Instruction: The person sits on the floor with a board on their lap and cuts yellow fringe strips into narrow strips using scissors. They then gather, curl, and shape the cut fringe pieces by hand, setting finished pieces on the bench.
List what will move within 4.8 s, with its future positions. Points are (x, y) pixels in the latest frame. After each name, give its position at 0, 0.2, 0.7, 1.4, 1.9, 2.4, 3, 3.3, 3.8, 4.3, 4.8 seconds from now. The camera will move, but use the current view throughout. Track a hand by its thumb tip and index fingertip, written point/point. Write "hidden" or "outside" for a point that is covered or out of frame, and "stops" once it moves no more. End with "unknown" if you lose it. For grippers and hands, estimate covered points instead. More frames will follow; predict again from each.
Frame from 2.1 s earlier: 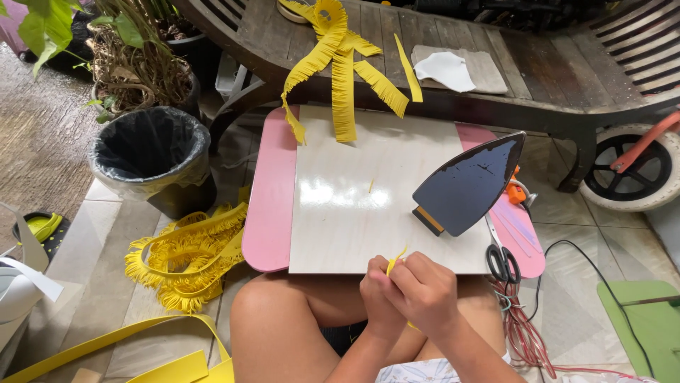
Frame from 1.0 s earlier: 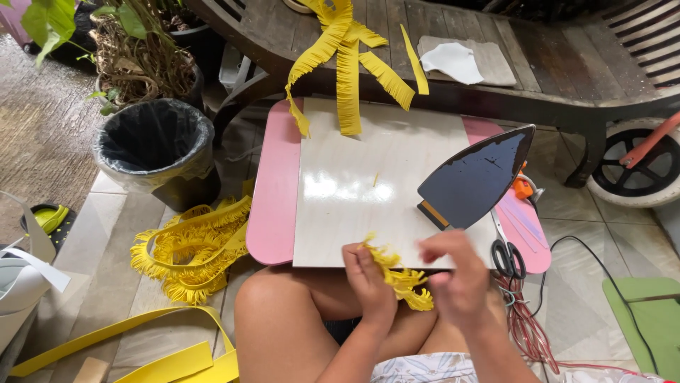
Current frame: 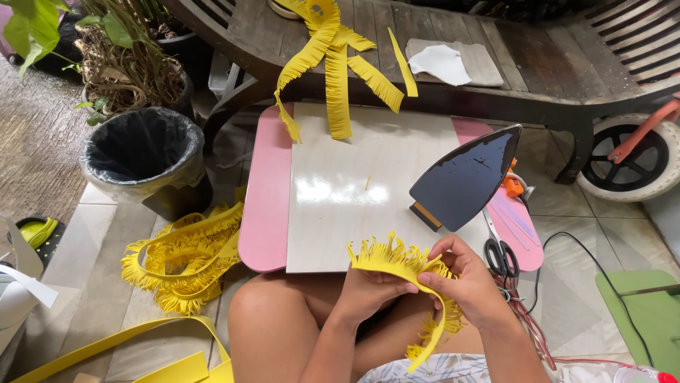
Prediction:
long curled yellow fringe strip: (416, 272) (413, 269) (403, 302) (368, 256) (371, 252) (360, 233) (348, 245) (347, 243) (342, 239) (347, 242) (348, 246)
left hand: (410, 290)/(406, 264) (407, 284)/(401, 265) (407, 267)/(401, 267) (332, 259)/(287, 224) (351, 273)/(347, 228) (337, 227)/(343, 234) (337, 254)/(333, 253) (330, 249)/(326, 247) (327, 246)/(321, 244) (318, 255)/(318, 241) (331, 254)/(336, 242)
right hand: (424, 282)/(433, 259) (421, 280)/(433, 244) (432, 282)/(434, 276) (372, 252)/(376, 247) (379, 252)/(380, 243) (376, 237)/(370, 240) (355, 254)/(358, 251) (356, 246)/(359, 249) (353, 244)/(352, 244) (356, 254)/(342, 244) (348, 250)/(350, 246)

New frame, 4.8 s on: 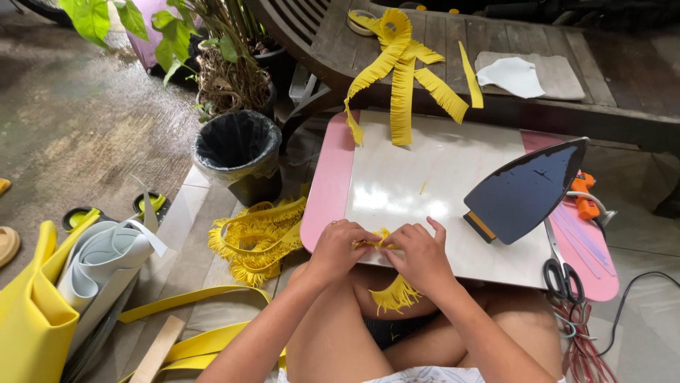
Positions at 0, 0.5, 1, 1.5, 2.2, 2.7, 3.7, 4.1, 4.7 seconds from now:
long curled yellow fringe strip: (387, 247) (442, 310) (482, 321) (524, 264) (486, 326) (508, 353) (495, 373) (500, 381) (486, 375)
left hand: (370, 252)/(375, 241) (421, 295)/(431, 278) (468, 286)/(467, 287) (450, 275)/(449, 271) (460, 305)/(471, 294) (502, 363)/(506, 354) (483, 349)/(484, 339) (495, 362)/(485, 337) (471, 334)/(466, 326)
right hand: (387, 251)/(389, 247) (429, 280)/(422, 282) (473, 277)/(457, 283) (511, 291)/(527, 286) (568, 318)/(522, 297) (567, 339)/(514, 314) (520, 357)/(516, 324) (500, 338)/(499, 310) (502, 338)/(506, 309)

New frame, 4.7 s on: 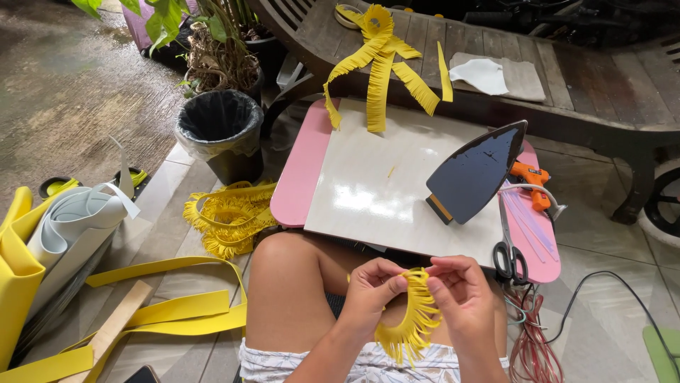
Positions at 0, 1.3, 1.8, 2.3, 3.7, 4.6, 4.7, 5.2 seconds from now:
long curled yellow fringe strip: (414, 317) (394, 275) (376, 278) (394, 296) (391, 309) (388, 295) (395, 291) (392, 279)
left hand: (405, 281)/(402, 276) (385, 263)/(400, 259) (384, 279)/(383, 284) (393, 286)/(397, 268) (393, 293)/(391, 278) (393, 286)/(387, 274) (394, 288)/(387, 276) (384, 280)/(377, 272)
right hand: (431, 286)/(437, 262) (399, 304)/(405, 281) (419, 268)/(410, 260) (406, 279)/(400, 278) (403, 286)/(405, 281) (406, 287)/(402, 275) (413, 279)/(405, 280) (398, 286)/(391, 283)

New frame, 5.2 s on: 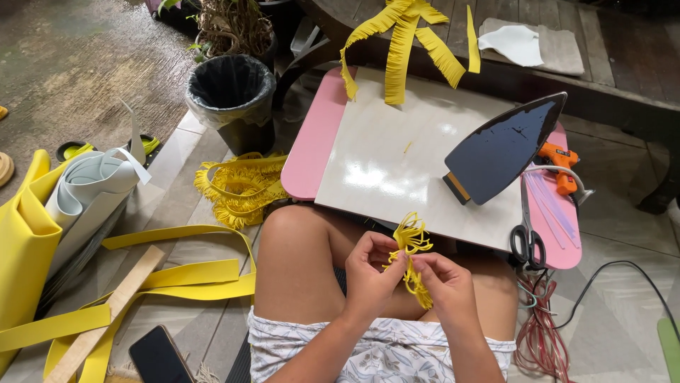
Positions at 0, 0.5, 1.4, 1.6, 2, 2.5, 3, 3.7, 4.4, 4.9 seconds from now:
long curled yellow fringe strip: (411, 257) (439, 268) (421, 270) (423, 262) (417, 260) (428, 258) (415, 269) (422, 266) (418, 271) (413, 263)
left hand: (404, 258)/(397, 250) (414, 273)/(413, 263) (416, 279)/(420, 272) (417, 272)/(417, 264) (412, 272)/(406, 261) (416, 284)/(417, 272) (413, 275)/(404, 263) (414, 271)/(411, 264) (404, 261)/(404, 255) (411, 270)/(402, 254)
right hand: (417, 265)/(409, 261) (448, 255)/(443, 250) (429, 261)/(429, 272) (439, 261)/(429, 261) (420, 269)/(422, 264) (434, 259)/(434, 251) (421, 264)/(420, 268) (431, 264)/(426, 257) (440, 256)/(430, 253) (420, 266)/(420, 267)

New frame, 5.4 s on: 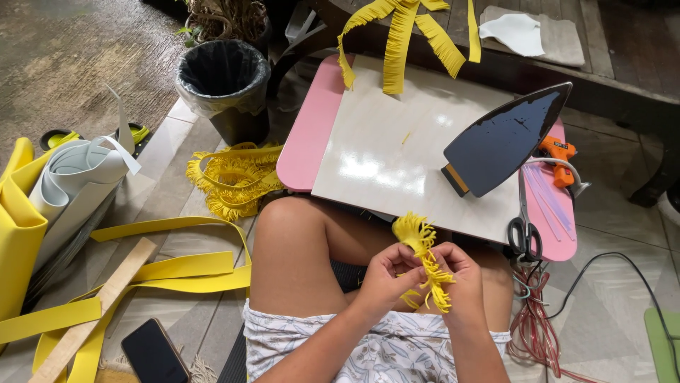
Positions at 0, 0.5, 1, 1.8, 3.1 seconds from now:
long curled yellow fringe strip: (425, 257) (414, 244) (415, 252) (405, 240) (410, 264)
left hand: (424, 274)/(418, 262) (413, 260)/(405, 246) (418, 273)/(415, 258) (404, 259)/(396, 242) (377, 234)/(382, 228)
right hand: (433, 255)/(430, 259) (431, 258)/(422, 250) (426, 261)/(424, 260) (430, 255)/(418, 252) (494, 276)/(492, 274)

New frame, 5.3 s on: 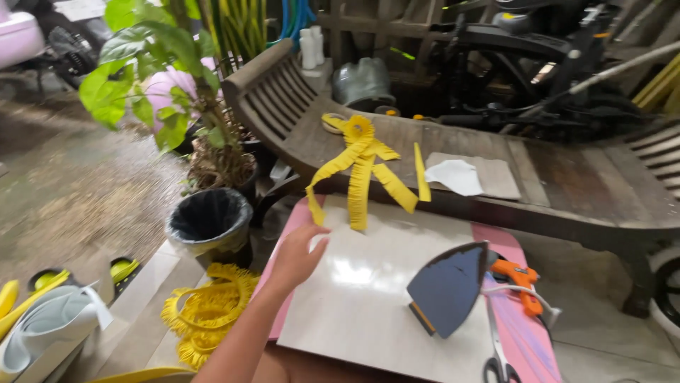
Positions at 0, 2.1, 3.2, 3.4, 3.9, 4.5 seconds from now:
short flat yellow fringe strip: (395, 187) (303, 324) (394, 293) (395, 293) (390, 293) (390, 293)
black-handled scissors: (496, 353) (496, 353) (514, 367) outside outside (478, 375)
left hand: (324, 242)/(327, 232) (306, 343)/(306, 337) (400, 313)/(395, 307) (400, 310)/(397, 311) (392, 309)/(392, 314) (390, 310)/(388, 312)

